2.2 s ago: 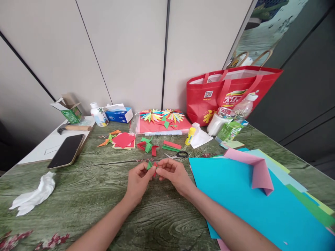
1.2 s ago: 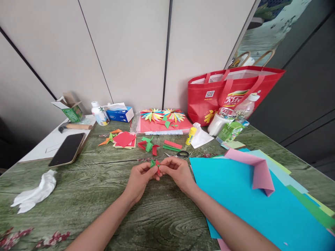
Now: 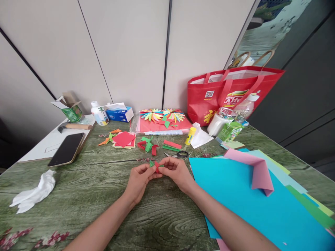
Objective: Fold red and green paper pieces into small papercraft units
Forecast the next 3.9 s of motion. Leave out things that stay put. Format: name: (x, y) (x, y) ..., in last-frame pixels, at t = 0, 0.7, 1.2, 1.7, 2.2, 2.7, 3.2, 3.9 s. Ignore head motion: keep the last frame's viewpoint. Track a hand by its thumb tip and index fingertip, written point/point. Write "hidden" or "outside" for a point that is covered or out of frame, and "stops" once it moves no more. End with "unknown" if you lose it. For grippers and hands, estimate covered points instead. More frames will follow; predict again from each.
left hand: (157, 167)/(155, 174) (158, 167)/(157, 175) (157, 165)/(158, 171) (159, 168)/(159, 171) (158, 168)/(159, 172) (158, 168)/(157, 173) (160, 169)/(159, 172) (106, 143)/(101, 138)

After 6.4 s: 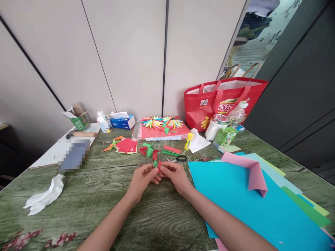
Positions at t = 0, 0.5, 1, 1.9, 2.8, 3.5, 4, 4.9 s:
red and green folded paper unit: (158, 166) (155, 168) (156, 172) (156, 171) (154, 174) (154, 171) (154, 170) (156, 172)
left hand: (159, 170)/(158, 167) (158, 171)/(158, 176) (158, 172)/(155, 178) (159, 172)/(158, 175) (156, 174)/(156, 175) (157, 174)/(158, 174) stops
right hand: (160, 168)/(159, 165) (157, 173)/(158, 173) (161, 165)/(158, 162) (158, 173)/(162, 173) (161, 176)/(156, 178) (158, 174)/(159, 175) (159, 174)/(161, 172) (158, 174)/(159, 170)

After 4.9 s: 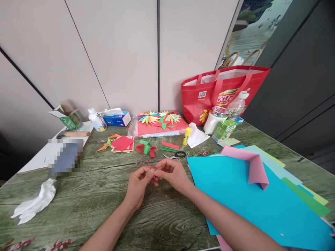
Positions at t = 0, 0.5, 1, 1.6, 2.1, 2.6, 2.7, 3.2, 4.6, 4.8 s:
right hand: (155, 174)/(156, 169) (155, 173)/(156, 173) (156, 176)/(156, 177) (156, 173)/(157, 173) (155, 174)/(156, 172) (156, 172)/(157, 171) (156, 172)/(157, 171) (155, 173)/(154, 170) (157, 168)/(158, 174) (156, 169)/(154, 170)

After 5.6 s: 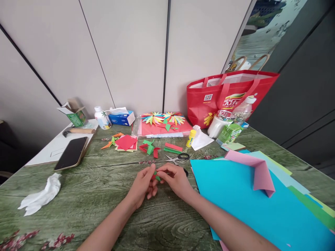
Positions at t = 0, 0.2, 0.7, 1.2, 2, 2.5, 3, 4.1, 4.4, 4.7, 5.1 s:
red and green folded paper unit: (157, 176) (155, 176) (157, 176) (155, 173) (155, 172) (157, 169) (157, 168) (158, 172) (160, 176) (159, 170) (160, 171)
left hand: (155, 165)/(157, 176) (156, 165)/(154, 176) (156, 166)/(155, 176) (154, 165)/(156, 173) (154, 165)/(153, 177) (156, 167)/(158, 178) (160, 172)/(159, 172) stops
right hand: (158, 174)/(155, 174) (157, 174)/(155, 175) (157, 175)/(159, 171) (159, 176)/(154, 168) (158, 176)/(155, 167) (160, 170)/(159, 165) (162, 169)/(162, 169) (160, 171)/(158, 169) (160, 174)/(160, 175) (161, 169)/(161, 168) (162, 171)/(157, 164)

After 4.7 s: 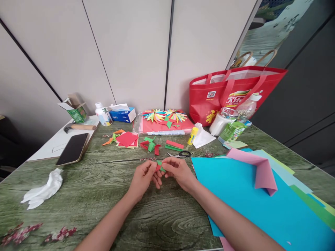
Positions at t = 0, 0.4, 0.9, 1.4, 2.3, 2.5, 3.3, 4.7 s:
left hand: (160, 166)/(159, 173) (160, 168)/(161, 169) (160, 171)/(163, 177) (159, 166)/(160, 172) (161, 170)/(161, 176) (161, 171)/(162, 177) (155, 172)/(158, 170) (158, 165)/(156, 165)

